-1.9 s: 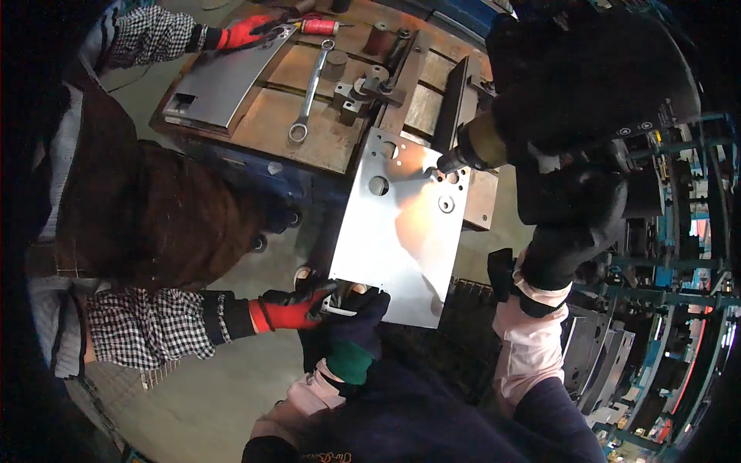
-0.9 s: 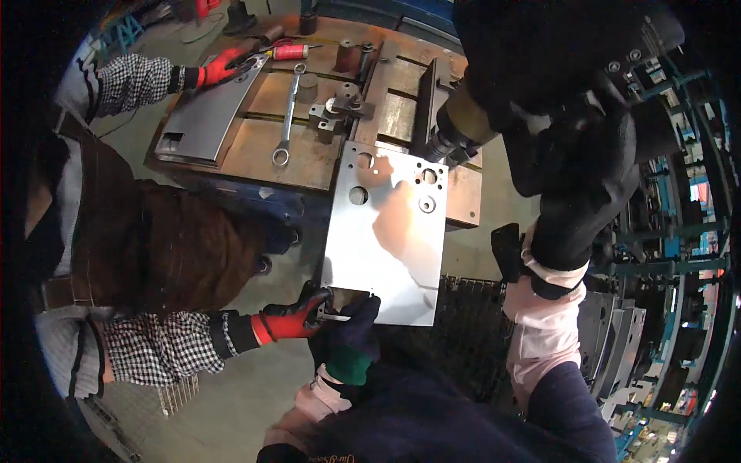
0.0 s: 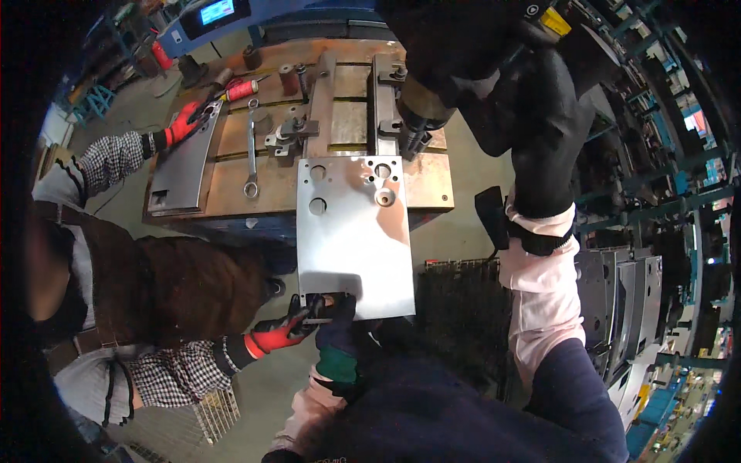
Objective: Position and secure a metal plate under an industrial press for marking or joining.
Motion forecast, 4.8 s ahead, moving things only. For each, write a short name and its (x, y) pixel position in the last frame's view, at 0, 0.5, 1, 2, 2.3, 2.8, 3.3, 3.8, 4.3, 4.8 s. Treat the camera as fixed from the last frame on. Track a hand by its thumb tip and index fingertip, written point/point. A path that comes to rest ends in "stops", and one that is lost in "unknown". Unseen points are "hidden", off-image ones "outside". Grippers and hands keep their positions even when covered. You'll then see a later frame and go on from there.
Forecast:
silver metal plate with holes: (354, 237) (349, 225) (342, 214) stops
black tapping machine head with brass collar and chuck: (457, 37) (479, 51) (430, 74) (414, 71) (408, 63) (420, 58) (414, 65) (419, 67) (428, 63) (428, 63)
left hand: (345, 303)/(352, 293) (341, 288)/(348, 279) (329, 268)/(336, 259) (344, 284)/(338, 261) (343, 275)/(336, 260) (337, 277)/(338, 260) (342, 274)/(331, 257) (337, 269)/(314, 259) (339, 273)/(333, 263) (340, 269)/(333, 260)
right hand: (512, 74)/(521, 35) (510, 79)/(524, 46) (474, 102)/(469, 90) (449, 92)/(463, 70) (452, 83)/(453, 65) (458, 87)/(464, 66) (456, 92)/(466, 70) (485, 87)/(468, 89) (500, 94)/(489, 78) (491, 100)/(497, 84)

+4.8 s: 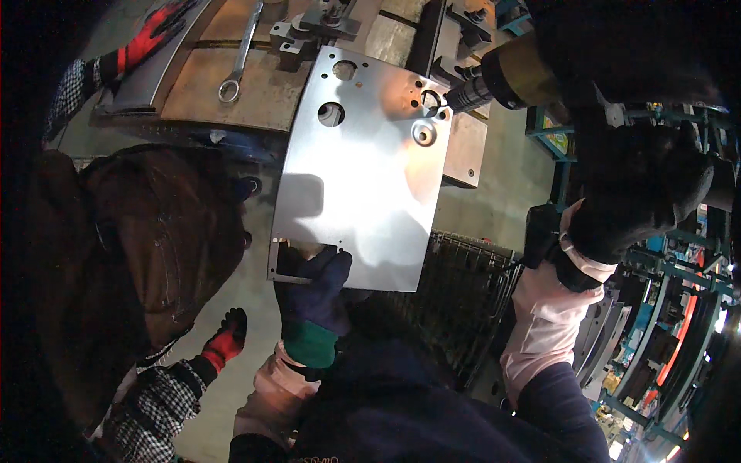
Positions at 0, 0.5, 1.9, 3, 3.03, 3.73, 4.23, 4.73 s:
black tapping machine head with brass collar and chuck: (608, 41) (609, 39) (609, 38) (611, 37) (611, 37) (613, 37) (611, 40) (639, 31)
right hand: (677, 171)/(675, 143) (670, 169)/(688, 149) (668, 166)/(692, 150) (691, 186)/(682, 136) (691, 183)/(682, 135) (699, 179)/(684, 136) (701, 177)/(692, 134) (704, 181)/(716, 154)

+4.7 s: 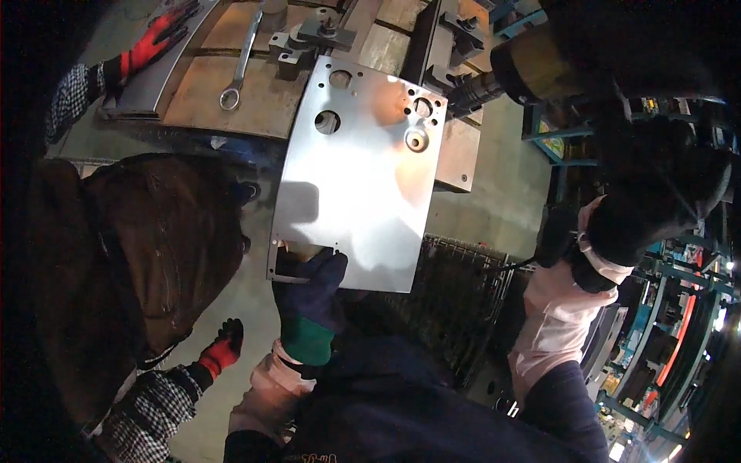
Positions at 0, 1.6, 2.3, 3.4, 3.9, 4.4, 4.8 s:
black tapping machine head with brass collar and chuck: (619, 35) (594, 44) (593, 42) (594, 41) stops
left hand: (338, 268)/(332, 250) (350, 286)/(349, 269) (348, 280)/(340, 261) (353, 288)/(345, 268) (338, 270)/(333, 255) (340, 267)/(333, 254) (343, 277)/(336, 258)
right hand: (686, 174)/(699, 148) (672, 186)/(685, 154) (665, 176)/(695, 158) (655, 162)/(693, 157) (667, 175)/(671, 137) (672, 181)/(679, 142) (677, 177)/(670, 132)

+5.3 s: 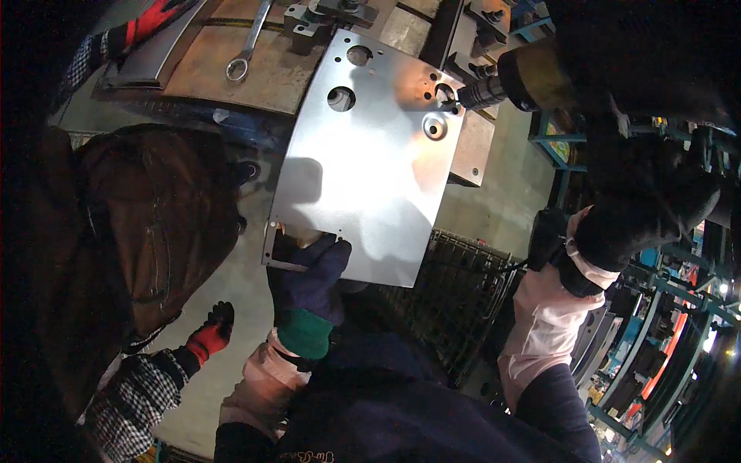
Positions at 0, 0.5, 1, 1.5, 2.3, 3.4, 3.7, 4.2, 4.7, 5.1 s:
silver metal plate with holes: (366, 161) (369, 162) (367, 162) (366, 161) (372, 161) (468, 250) (431, 223) (420, 252) hidden hidden
black tapping machine head with brass collar and chuck: (625, 49) (630, 51) (631, 53) (633, 53) (650, 48) hidden hidden hidden hidden hidden
left hand: (344, 258)/(341, 245) (349, 268)/(341, 248) (343, 252)/(336, 237) (344, 250)/(342, 234) (342, 252)/(339, 238) (415, 238)/(411, 228) (393, 181)/(412, 194) (391, 246)/(391, 227) (362, 175)/(394, 151) (319, 153)/(329, 119)
right hand: (687, 197)/(695, 166) (672, 192)/(696, 173) (687, 198)/(703, 178) (678, 190)/(695, 169) (706, 193)/(702, 160) (420, 246)/(437, 211) (429, 225)/(418, 207) (432, 223)/(408, 207) (429, 213)/(406, 201) (415, 231)/(394, 220)

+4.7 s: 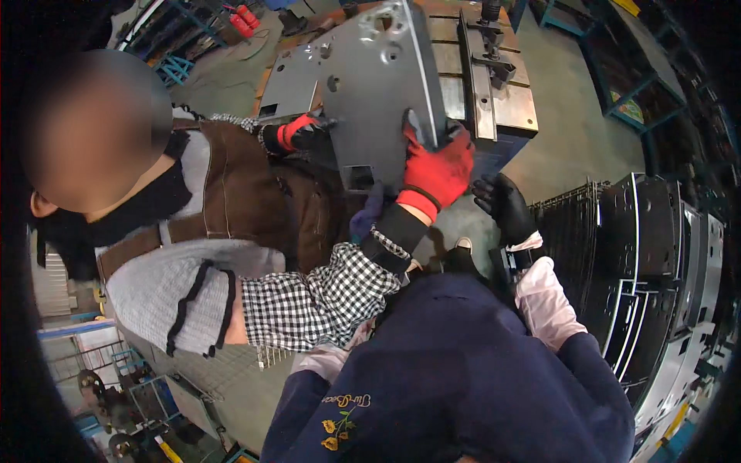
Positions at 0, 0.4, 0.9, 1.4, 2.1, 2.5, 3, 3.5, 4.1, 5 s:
left hand: (438, 162)/(445, 130) (403, 152)/(399, 127) (331, 151)/(357, 132) (384, 200)/(383, 180) (381, 291)/(379, 288) (374, 315)/(373, 310) (380, 309)/(382, 296) (382, 310)/(382, 297) (385, 303)/(387, 298) (377, 319)/(378, 311)
right hand: (499, 178)/(481, 178) (495, 194)/(478, 194) (520, 186)/(507, 187) (515, 183)/(500, 183) (511, 181)/(497, 182) (505, 184)/(490, 185) (502, 181)/(488, 183) (499, 184)/(485, 187) (504, 188)/(491, 190) (502, 218)/(484, 216)

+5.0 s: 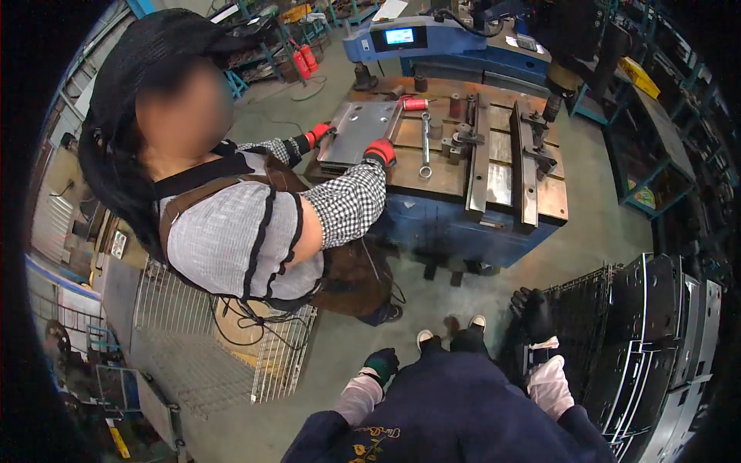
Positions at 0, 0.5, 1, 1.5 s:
left hand: (394, 369)/(396, 362) (387, 371)/(390, 362) (373, 364)/(375, 353) (384, 359)/(393, 346)
right hand: (534, 290)/(518, 286) (526, 311)/(512, 308) (514, 317)/(519, 303) (574, 360)/(589, 344)

